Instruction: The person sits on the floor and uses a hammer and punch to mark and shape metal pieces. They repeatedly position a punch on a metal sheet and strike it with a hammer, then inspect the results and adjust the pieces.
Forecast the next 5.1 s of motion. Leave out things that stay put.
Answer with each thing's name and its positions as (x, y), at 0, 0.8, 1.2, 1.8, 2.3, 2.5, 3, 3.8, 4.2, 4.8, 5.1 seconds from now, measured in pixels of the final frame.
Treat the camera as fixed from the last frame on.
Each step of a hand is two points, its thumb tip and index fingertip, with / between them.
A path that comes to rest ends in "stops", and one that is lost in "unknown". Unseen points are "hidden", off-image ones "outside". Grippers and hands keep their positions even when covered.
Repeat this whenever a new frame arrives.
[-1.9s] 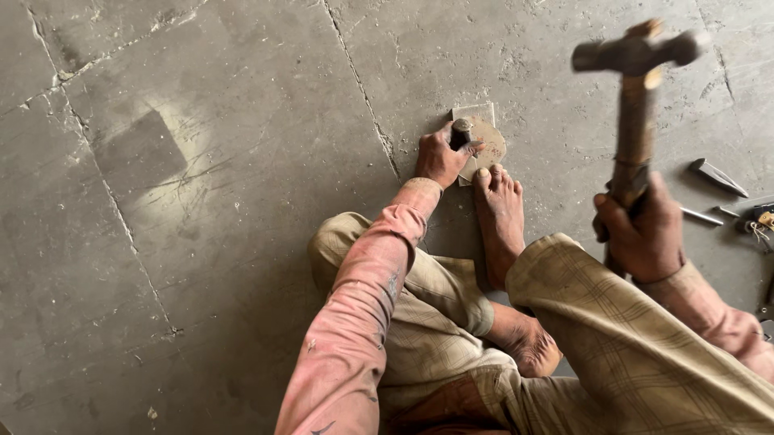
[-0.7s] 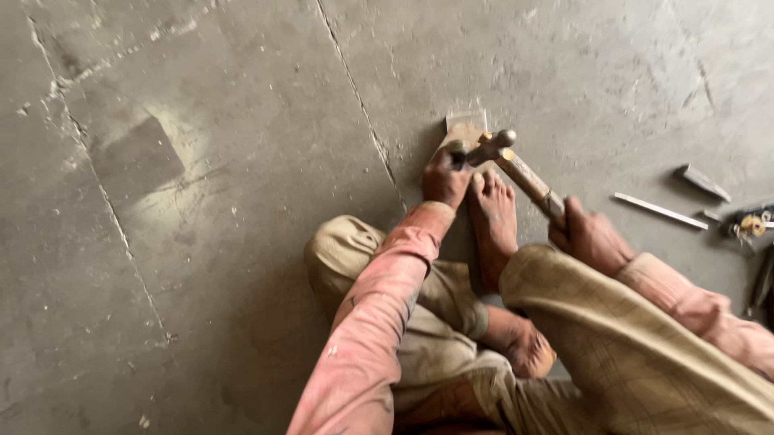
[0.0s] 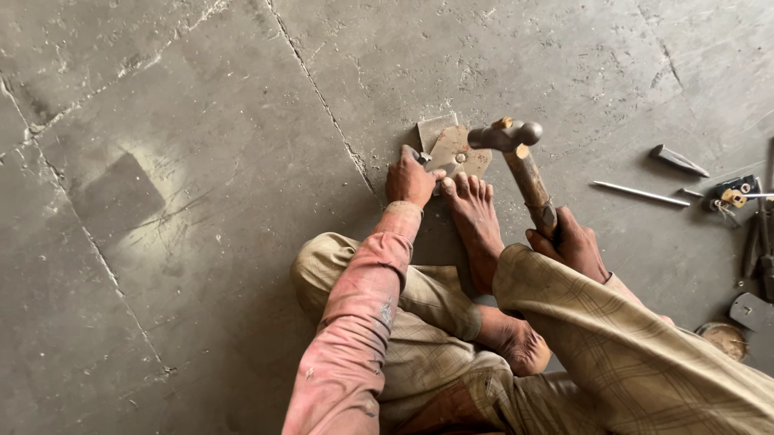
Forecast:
ball-peen hammer with wooden handle: (527, 181) (537, 181) (587, 158) (549, 154) (555, 147) (558, 144) (549, 159) (727, 126) (746, 224) (745, 135) (596, 146)
short dark chisel with flared head: hidden (418, 124) (476, 130) (477, 139) (478, 132) (479, 135) (482, 139) stops
left hand: (444, 170)/(419, 159) (445, 128)/(437, 134) (478, 141)/(478, 129) (476, 139)/(480, 133) (475, 138)/(486, 133) (475, 142)/(485, 134) (475, 142)/(490, 134) (481, 146)/(481, 131) (485, 155)/(486, 137) (489, 153)/(488, 138) (491, 157)/(487, 143)
right hand: (531, 235)/(549, 228) (535, 239)/(554, 234) (573, 224)/(583, 213) (554, 216)/(574, 209) (499, 226)/(515, 218) (566, 214)/(583, 211) (540, 224)/(557, 219) (606, 197)/(616, 172) (459, 219)/(455, 191) (707, 150)/(707, 149) (597, 190)/(603, 200)

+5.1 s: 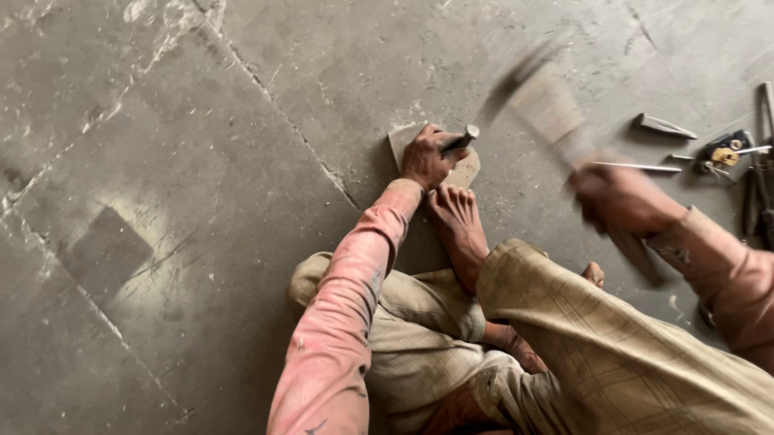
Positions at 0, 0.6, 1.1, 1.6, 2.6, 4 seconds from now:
ball-peen hammer with wooden handle: (566, 135) (545, 139) (606, 141) stops
octagonal metal plate: (461, 167) (461, 167) (495, 143) outside (513, 186) (507, 178)
short dark chisel with flared head: (461, 140) (484, 153) (615, 183) (635, 165) stops
left hand: (468, 156)/(462, 142) (490, 165)/(471, 156) (493, 157)/(491, 115) (551, 197)/(587, 134) (488, 172)/(475, 154) (487, 173)/(479, 162)
right hand: (574, 179)/(582, 187) (537, 176)/(531, 168) (598, 197)/(625, 174) (743, 216)/(724, 182) (488, 194)/(499, 198) (490, 188)/(499, 195)

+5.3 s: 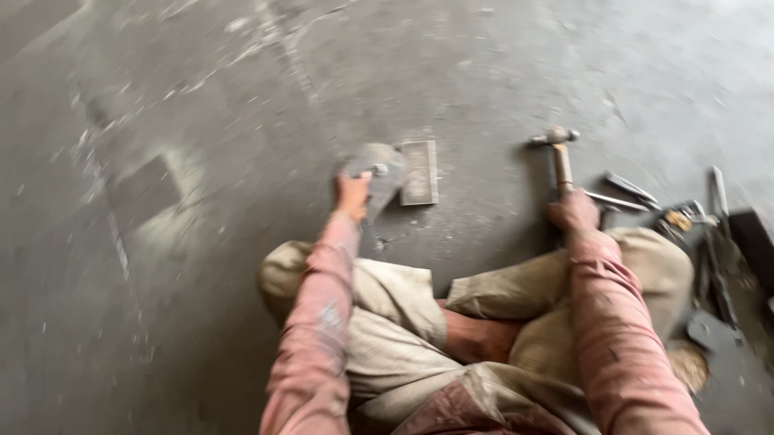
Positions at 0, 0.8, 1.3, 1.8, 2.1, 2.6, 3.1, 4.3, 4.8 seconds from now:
ball-peen hammer with wooden handle: (562, 173) (436, 158) (432, 161) (446, 149) (422, 163) (423, 176) (428, 163) (431, 142) (417, 169)
octagonal metal plate: (376, 175) (390, 157) (390, 158) (395, 161) stops
left hand: (368, 172)/(363, 162) (397, 189)/(367, 142) (396, 187)/(367, 139) (398, 190)/(373, 141) (399, 190)/(377, 141) (398, 190)/(376, 145) (396, 187)/(376, 143) (386, 173)/(381, 181) (390, 179)/(380, 186)
right hand: (557, 205)/(570, 205) (459, 209)/(467, 206) (457, 204)/(465, 195) (456, 199)/(468, 189) (447, 208)/(458, 198) (457, 214)/(468, 205) (453, 204)/(466, 197) (455, 197)/(467, 190) (451, 208)/(464, 204)

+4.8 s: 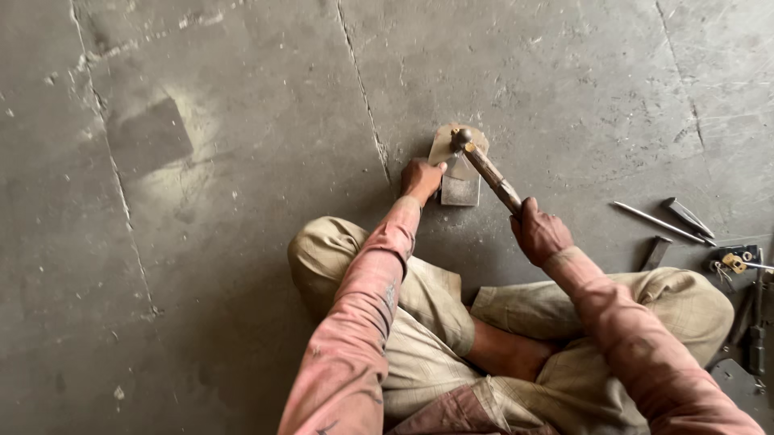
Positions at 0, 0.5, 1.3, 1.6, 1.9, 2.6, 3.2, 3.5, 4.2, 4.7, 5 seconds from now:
ball-peen hammer with wooden handle: (492, 179) (500, 185) (563, 295) stops
octagonal metal plate: (458, 150) (459, 147) (475, 155) (512, 199) (510, 216) (493, 184) (523, 220) (525, 221) (526, 222) (522, 221) (522, 213)
small dark steel punch: hidden hidden hidden (494, 238) (486, 252) (483, 226) (493, 247) stops
small brass lock piece: (733, 262) (733, 262) (733, 262) (751, 262) (707, 222) (546, 224) (517, 225) (520, 228) (519, 228) (514, 227) (523, 229)
left hand: (446, 167)/(432, 172) (443, 166)/(432, 177) (472, 189)/(474, 166) (499, 221)/(503, 200) (492, 227)/(498, 218) (477, 195)/(484, 188) (510, 218)/(512, 215) (510, 219)/(513, 211) (511, 220)/(512, 213) (509, 220)/(511, 212) (505, 215)/(508, 212)
right hand: (512, 221)/(528, 219) (515, 222)/(532, 220) (742, 286)/(758, 271) (757, 270)/(767, 254) (702, 228)/(707, 218) (557, 226)/(546, 219) (537, 219)/(527, 207) (536, 222)/(525, 209) (535, 219)/(524, 208) (533, 220)/(526, 209) (543, 216)/(539, 205)

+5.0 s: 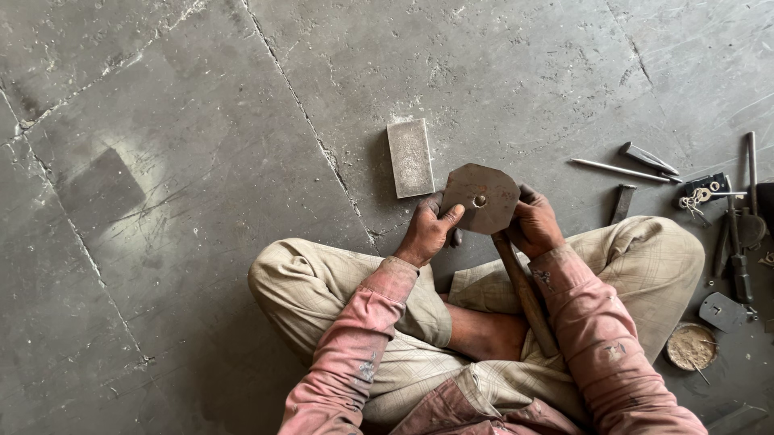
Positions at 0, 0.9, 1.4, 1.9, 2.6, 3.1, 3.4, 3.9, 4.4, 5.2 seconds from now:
octagonal metal plate: (480, 199) (448, 194) (171, 369) outside hidden hidden hidden hidden hidden hidden
small dark steel punch: (455, 237) (450, 234) (154, 394) hidden hidden (413, 247) (406, 241) (412, 252) (382, 260) hidden
small brass lock piece: (493, 206) (521, 205) hidden hidden (546, 259) stops
large notched metal sheet: outside outside outside outside outside outside outside outside outside (391, 137)
left hand: (462, 205)/(467, 200) (439, 205)/(446, 192) (167, 381)/(162, 369) outside (315, 282)/(315, 271) (425, 250)/(423, 238) (416, 246)/(413, 236) (427, 252)/(424, 239) (400, 253)/(397, 242) (303, 229)/(323, 234)
right hand: (506, 195)/(500, 184) (532, 201)/(540, 195) (421, 220)/(421, 212) (362, 245)/(361, 239) (597, 270)/(601, 259) outside outside outside outside (501, 313)/(516, 285)

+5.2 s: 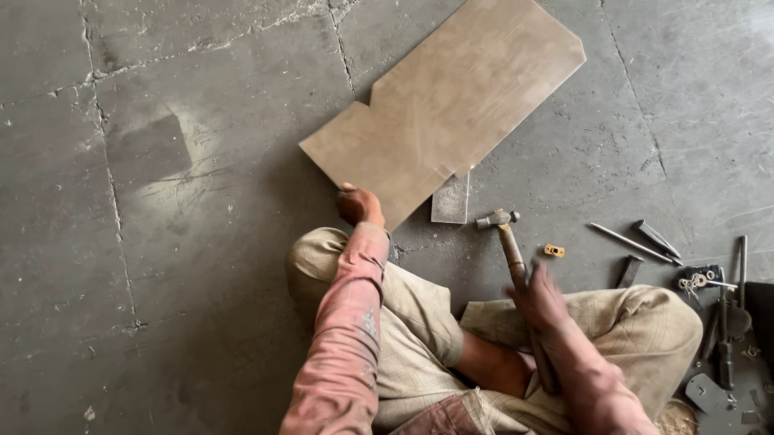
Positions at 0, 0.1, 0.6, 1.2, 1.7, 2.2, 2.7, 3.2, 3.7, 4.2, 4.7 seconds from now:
ball-peen hammer with wooden handle: (515, 266) (521, 270) (488, 199) (471, 189) (475, 197) (523, 247) (534, 264) (541, 277) (541, 277) (511, 274) (546, 218)
tapered steel punch: (657, 238) (657, 238) (657, 238) (657, 238) (657, 238) (657, 238) (657, 238) (645, 233) (535, 233) (467, 108) (455, 111)
large notched metal sheet: (445, 106) (438, 107) (440, 112) (459, 114) (457, 114) (406, 98) (374, 95) stops
left hand: (343, 181)/(357, 193) (334, 176)/(349, 194) (334, 170)/(339, 196) (353, 161)/(344, 183) (352, 162)/(347, 184) (274, 115)/(252, 124) (415, 145)/(406, 157) (421, 153)/(417, 168) (539, 243)/(534, 224) (487, 100)/(479, 95) (477, 109)/(468, 99)
right hand: (509, 284)/(526, 258) (511, 298)/(521, 278) (504, 239)/(509, 205) (490, 227)/(493, 193) (496, 236)/(498, 203) (526, 289)/(530, 256) (532, 293)/(532, 270) (616, 228)/(621, 230) (552, 220)/(558, 217) (500, 306)/(510, 287) (539, 269)/(539, 256)

